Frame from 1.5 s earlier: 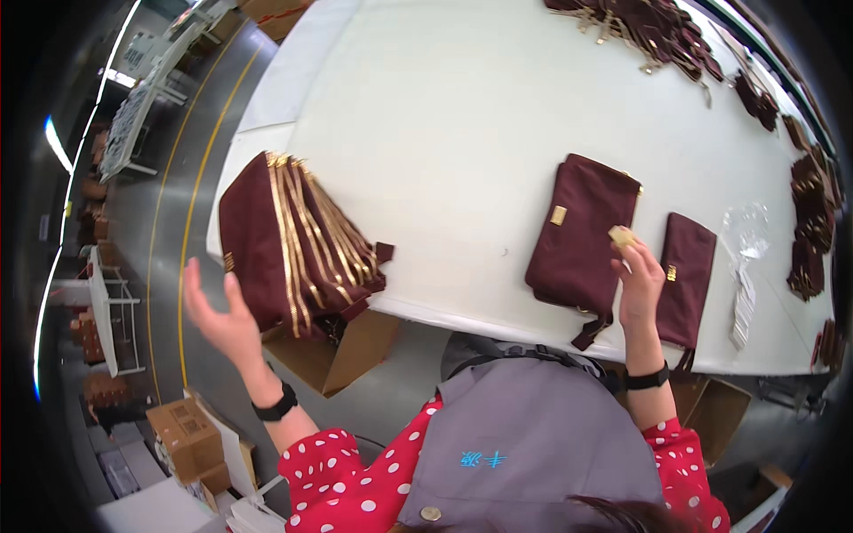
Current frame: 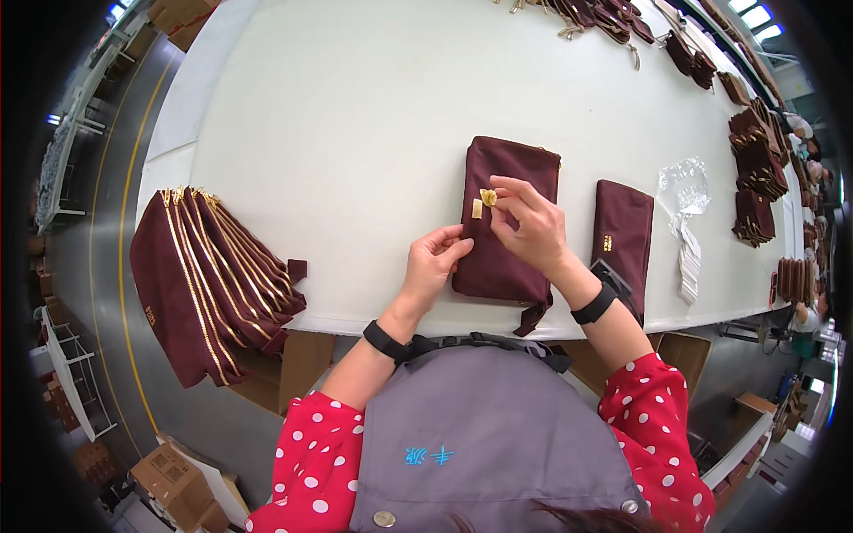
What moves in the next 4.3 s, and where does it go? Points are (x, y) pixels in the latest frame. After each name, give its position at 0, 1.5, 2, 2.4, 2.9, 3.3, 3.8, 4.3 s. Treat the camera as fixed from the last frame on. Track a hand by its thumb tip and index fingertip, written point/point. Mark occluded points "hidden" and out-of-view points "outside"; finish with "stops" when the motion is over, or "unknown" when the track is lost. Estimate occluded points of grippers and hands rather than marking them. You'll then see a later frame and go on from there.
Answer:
burgundy zip pouch with gold logo: (512, 220) (513, 223) (543, 221) (545, 214) stops
wad of yellow protective film: (488, 197) (489, 196) (509, 179) (493, 199) (494, 220) (492, 226) (493, 215) (544, 182)
left hand: (470, 240)/(468, 228) (471, 240)/(475, 228) (498, 253)/(488, 232) (496, 247)/(483, 247) (493, 241)/(493, 245) (489, 239)/(491, 245) (487, 237)/(489, 242) (493, 234)/(494, 238)
right hand: (499, 208)/(501, 208) (508, 202)/(505, 198) (522, 188)/(525, 185) (502, 210)/(506, 211) (506, 229)/(507, 227) (503, 236)/(496, 227) (505, 226)/(507, 220) (546, 191)/(544, 194)

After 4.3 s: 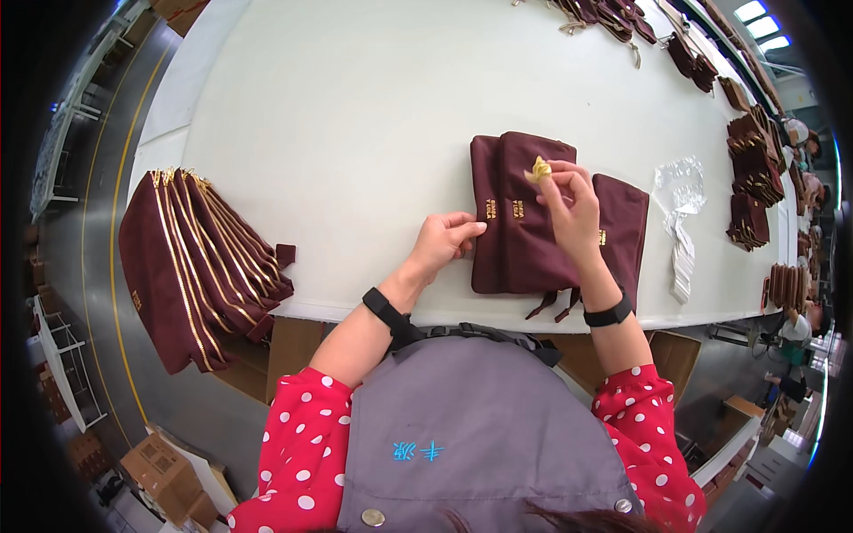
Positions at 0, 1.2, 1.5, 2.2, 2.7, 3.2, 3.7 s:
burgundy zip pouch with gold logo: (536, 213) (536, 213) (536, 213) (542, 191) (548, 196) (521, 190) (135, 286)
burgundy zip pouch with gold logo: (490, 229) (490, 229) (490, 229) (578, 194) (571, 191) hidden hidden
wad of yellow protective film: (538, 171) (656, 330) (689, 370) hidden hidden hidden hidden
left hand: (484, 222)/(485, 226) (475, 181)/(473, 185) (471, 181)/(470, 184) (473, 184)/(474, 190) (477, 186)/(476, 194) (500, 208)/(481, 186) (116, 322)/(119, 301)
right hand: (539, 179)/(538, 182) (654, 332)/(654, 334) (689, 376)/(689, 376) (514, 242)/(537, 215) (504, 252)/(513, 242) (499, 270)/(503, 257) (491, 260)/(485, 263)

